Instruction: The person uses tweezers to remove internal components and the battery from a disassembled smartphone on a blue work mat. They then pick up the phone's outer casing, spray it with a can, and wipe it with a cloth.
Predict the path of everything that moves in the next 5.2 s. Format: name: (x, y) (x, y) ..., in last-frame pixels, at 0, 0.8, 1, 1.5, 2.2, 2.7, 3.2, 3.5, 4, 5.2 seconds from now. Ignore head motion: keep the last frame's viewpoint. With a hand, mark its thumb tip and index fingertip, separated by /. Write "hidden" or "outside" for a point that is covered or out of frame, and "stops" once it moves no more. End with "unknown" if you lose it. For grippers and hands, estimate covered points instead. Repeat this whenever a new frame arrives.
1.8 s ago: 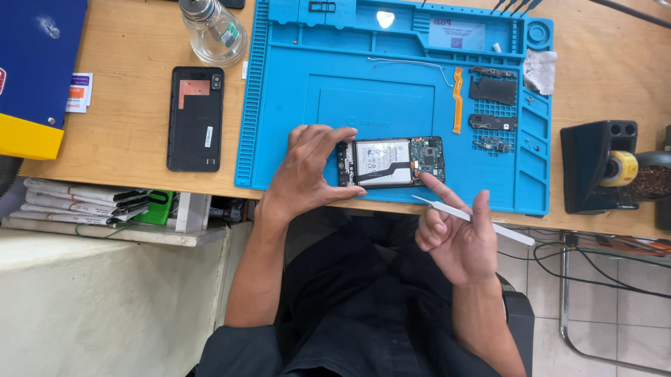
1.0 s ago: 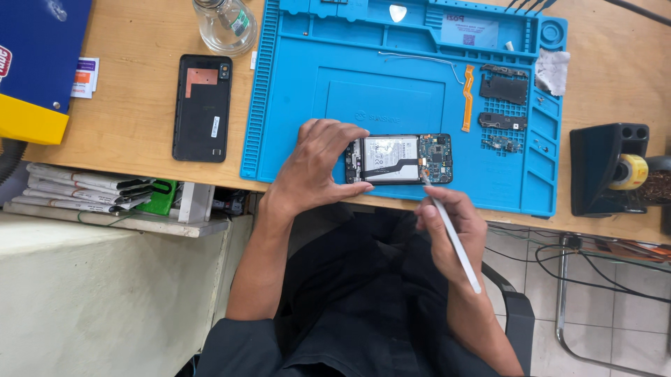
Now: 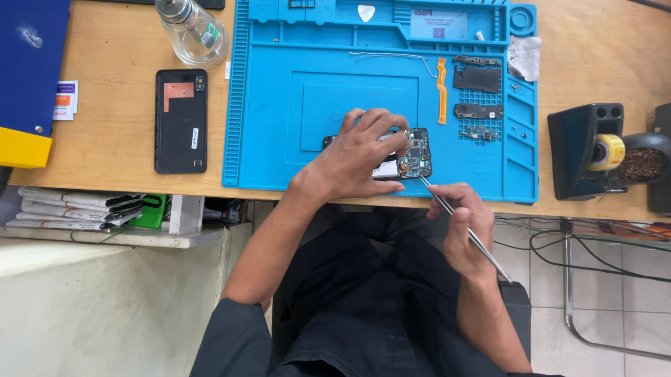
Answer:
disassembled smartphone: (380, 156) (378, 155) (377, 155) (378, 156) (377, 156) (378, 156) (373, 153) (332, 118) (324, 118) (381, 166)
metal tweezers: (467, 229) (421, 226) (420, 225) (408, 224) (408, 225) (445, 221) (460, 180) (424, 151) (382, 118) (382, 118)
white phone battery: (385, 165) (371, 156) (371, 156) (371, 157) (370, 157) (371, 156) (366, 153) (328, 129) (336, 128) (385, 171)
left hand: (400, 186)/(398, 157) (382, 185)/(375, 151) (382, 186)/(375, 151) (381, 185)/(376, 151) (382, 184)/(376, 150) (380, 182)/(373, 143) (379, 178)/(369, 116) (347, 128)/(333, 103) (323, 126)/(304, 101) (361, 171)/(353, 145)
right hand: (457, 211)/(434, 185) (401, 198)/(408, 186) (402, 197)/(408, 186) (401, 194)/(402, 195) (411, 194)/(409, 191) (431, 188)/(440, 183) (457, 151)/(454, 142) (420, 128)/(410, 121) (390, 129)/(376, 99) (416, 179)/(426, 134)

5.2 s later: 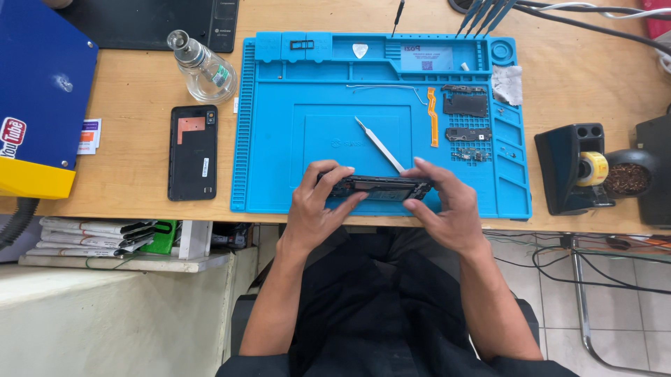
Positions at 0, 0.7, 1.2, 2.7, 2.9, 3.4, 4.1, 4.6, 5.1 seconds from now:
white plastic pry pick: (360, 50) (357, 49) (359, 47) (400, 180) (401, 179) (405, 179) (397, 179) (379, 182) hidden
left hand: (361, 193)/(353, 170) (364, 196)/(352, 173) (364, 194)/(352, 171) (363, 201)/(353, 163) (362, 201)/(352, 164) (362, 200)/(353, 170) (363, 201)/(354, 173) (365, 201)/(356, 176) (366, 198)/(359, 182)
right hand: (412, 199)/(420, 158) (358, 43)/(369, 40) (355, 48)/(365, 46) (404, 178)/(405, 186) (403, 178)/(403, 183) (406, 181)/(405, 183) (401, 178)/(401, 177) (381, 180)/(383, 176) (381, 171)/(380, 171)

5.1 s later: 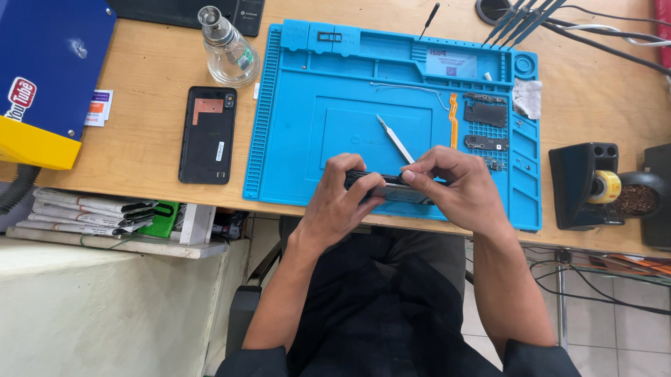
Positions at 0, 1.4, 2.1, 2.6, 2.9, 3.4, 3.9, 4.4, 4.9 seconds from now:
disassembled smartphone: (396, 187) (402, 191) (415, 180) (452, 181) (451, 180) (448, 183) (447, 185) (445, 187) (417, 193)
white phone battery: (399, 194) (402, 219) (388, 228) (349, 148) (336, 101) (302, 95) stops
left hand: (382, 198)/(380, 181) (390, 218)/(378, 214) (379, 234)/(373, 237) (352, 140)/(335, 126) (345, 89)/(325, 78) (320, 102)/(294, 72) (321, 97)/(301, 88) (354, 111)/(325, 85) (400, 222)/(372, 157)
right hand: (405, 171)/(404, 171) (425, 191)/(418, 182) (449, 168)/(441, 172) (504, 181)/(490, 187) (504, 180)/(489, 183) (500, 180)/(486, 186) (501, 180)/(485, 187) (501, 180)/(483, 189) (496, 173)/(460, 168)

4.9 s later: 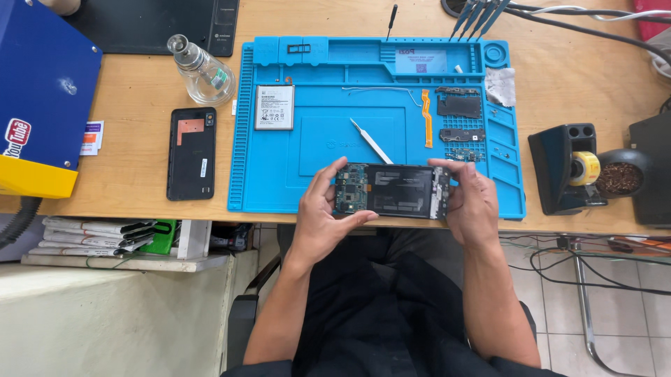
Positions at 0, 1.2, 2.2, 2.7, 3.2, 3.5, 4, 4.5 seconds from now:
disassembled smartphone: (391, 191) (380, 201) (377, 260) (343, 246) (348, 257) (348, 252) (345, 237) (348, 240)
left hand: (375, 220)/(344, 160) (348, 202)/(346, 202) (360, 291)/(355, 222) (342, 244)/(349, 227) (349, 260)/(347, 231) (348, 250)/(346, 227) (345, 235)/(342, 205) (348, 239)/(343, 205)
right hand: (467, 164)/(434, 162) (431, 209)/(441, 208) (403, 248)/(399, 234) (419, 156)/(454, 182) (426, 173)/(414, 169) (412, 122)/(402, 114) (379, 47)/(377, 59) (370, 53)/(360, 54)

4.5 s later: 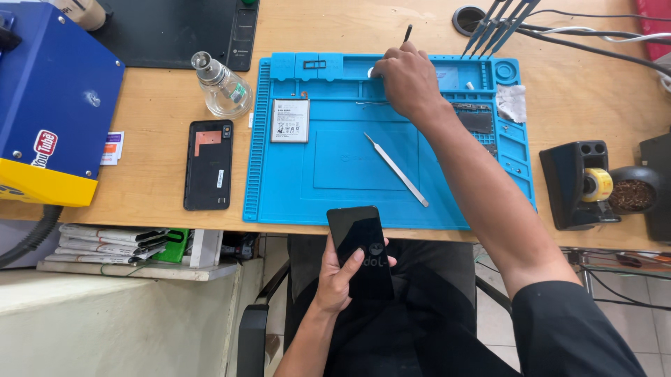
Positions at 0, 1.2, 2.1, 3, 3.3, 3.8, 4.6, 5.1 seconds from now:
disassembled smartphone: (361, 252) (366, 257) (370, 261) (381, 276) (381, 276) (381, 277) (389, 287) (389, 291)
small white cloth: (511, 103) (543, 104) hidden (544, 109) stops
thin metal razor blade: hidden (507, 105) (515, 105) (420, 254) (416, 252) (416, 253) (425, 271) (428, 281)
left hand: (361, 252)/(356, 217) (367, 258)/(361, 222) (371, 259)/(366, 229) (388, 280)/(377, 251) (387, 280)/(377, 251) (397, 283)/(384, 247) (392, 294)/(382, 268) (358, 294)/(386, 268)
right hand: (383, 70)/(373, 70) (549, 101)/(566, 88) (505, 117)/(517, 91) (420, 256)/(428, 253) (415, 256)/(425, 250) (414, 257)/(420, 252) (422, 274)/(431, 272) (426, 283)/(433, 279)

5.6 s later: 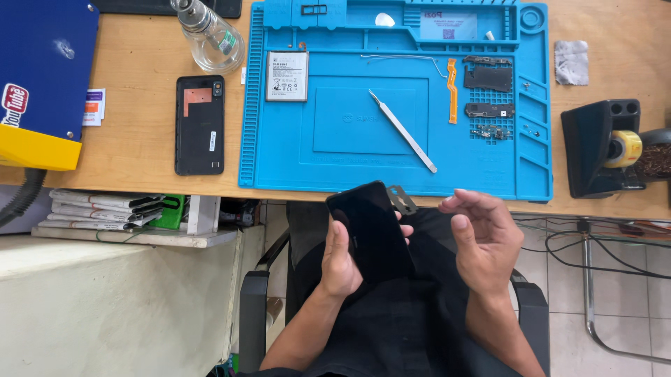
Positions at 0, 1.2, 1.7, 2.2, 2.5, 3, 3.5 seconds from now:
disassembled smartphone: (371, 230) (348, 184) (349, 192) (383, 225) (395, 244) (395, 254) (396, 253)
thin metal razor blade: (402, 200) (369, 146) (371, 152) (420, 192) (436, 216) (439, 230) (439, 229)
green spray can with red straw: hidden hidden hidden hidden (505, 321) (464, 301) (462, 299)
left hand: (338, 224)/(365, 203) (304, 178)/(350, 153) (305, 182)/(339, 156) (343, 206)/(393, 190) (358, 229)/(410, 209) (364, 242)/(408, 220) (365, 242)/(407, 220)

